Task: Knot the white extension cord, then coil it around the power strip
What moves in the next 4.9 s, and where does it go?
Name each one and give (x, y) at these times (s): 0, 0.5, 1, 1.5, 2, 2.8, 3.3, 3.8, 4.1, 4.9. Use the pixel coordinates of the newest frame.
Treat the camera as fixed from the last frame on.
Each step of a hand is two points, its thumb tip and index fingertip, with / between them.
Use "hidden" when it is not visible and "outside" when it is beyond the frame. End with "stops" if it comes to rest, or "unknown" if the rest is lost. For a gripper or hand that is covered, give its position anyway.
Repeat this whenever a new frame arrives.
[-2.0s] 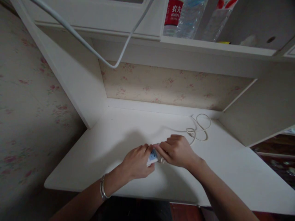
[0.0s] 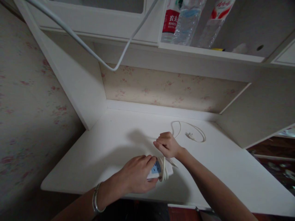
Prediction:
white power strip with blue sockets and cord: (159, 169) (148, 149) (152, 151) (161, 177) (154, 156) (149, 146) (160, 170) (152, 146) (148, 138) (166, 166)
left hand: (156, 179)/(157, 164) (145, 156)/(144, 144) (145, 155)/(148, 150) (155, 182)/(158, 168) (148, 163)/(150, 149) (144, 153)/(145, 145) (152, 180)/(154, 165) (146, 152)/(146, 140) (140, 143)/(143, 138) (154, 173)/(161, 162)
right hand: (154, 143)/(163, 151) (155, 149)/(160, 159) (159, 148)/(165, 154) (156, 137)/(164, 147) unknown

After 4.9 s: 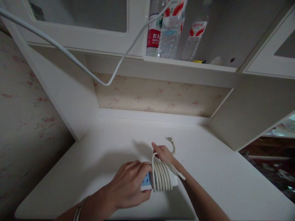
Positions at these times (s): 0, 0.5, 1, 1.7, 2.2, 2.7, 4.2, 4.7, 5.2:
white power strip with blue sockets and cord: (157, 177) (144, 147) (134, 143) (161, 207) (139, 154) (141, 155) (141, 175) (143, 173) (144, 170)
left hand: (144, 187)/(151, 174) (138, 156)/(139, 147) (130, 150)/(129, 143) (147, 214)/(147, 206) (135, 163)/(133, 153) unknown
right hand: (152, 143)/(155, 158) (153, 162)/(156, 173) (148, 167)/(154, 172) (147, 145)/(153, 154) (151, 182)/(142, 173) (143, 168)/(146, 175) (142, 160)/(144, 163) (141, 158)/(140, 161) (154, 157)/(150, 156)

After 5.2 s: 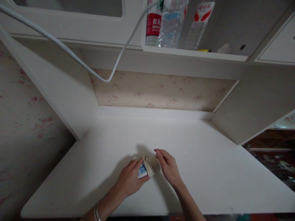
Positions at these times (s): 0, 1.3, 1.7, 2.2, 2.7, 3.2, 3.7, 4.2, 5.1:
white power strip with blue sockets and cord: (147, 168) (160, 174) (158, 176) (158, 177) (160, 176) (161, 177) (164, 176) (172, 162) (194, 136)
left hand: (147, 177)/(144, 158) (152, 173)/(154, 168) (147, 177)/(152, 171) (149, 174)/(152, 171) (148, 174)/(153, 169) (148, 177)/(153, 172) (151, 176)/(155, 169) (151, 172)/(153, 161) (146, 171)/(148, 165)
right hand: (157, 154)/(152, 153) (164, 175)/(169, 162) (164, 178)/(166, 165) (164, 178)/(167, 164) (166, 177)/(168, 164) (167, 178)/(169, 164) (169, 178)/(171, 165) (178, 164)/(178, 154) (197, 136)/(197, 133)

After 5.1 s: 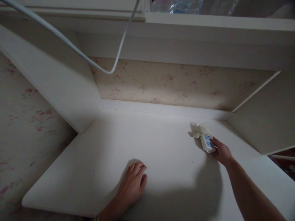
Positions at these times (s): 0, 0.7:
right hand: (209, 140)/(210, 136) (214, 136)/(215, 135)

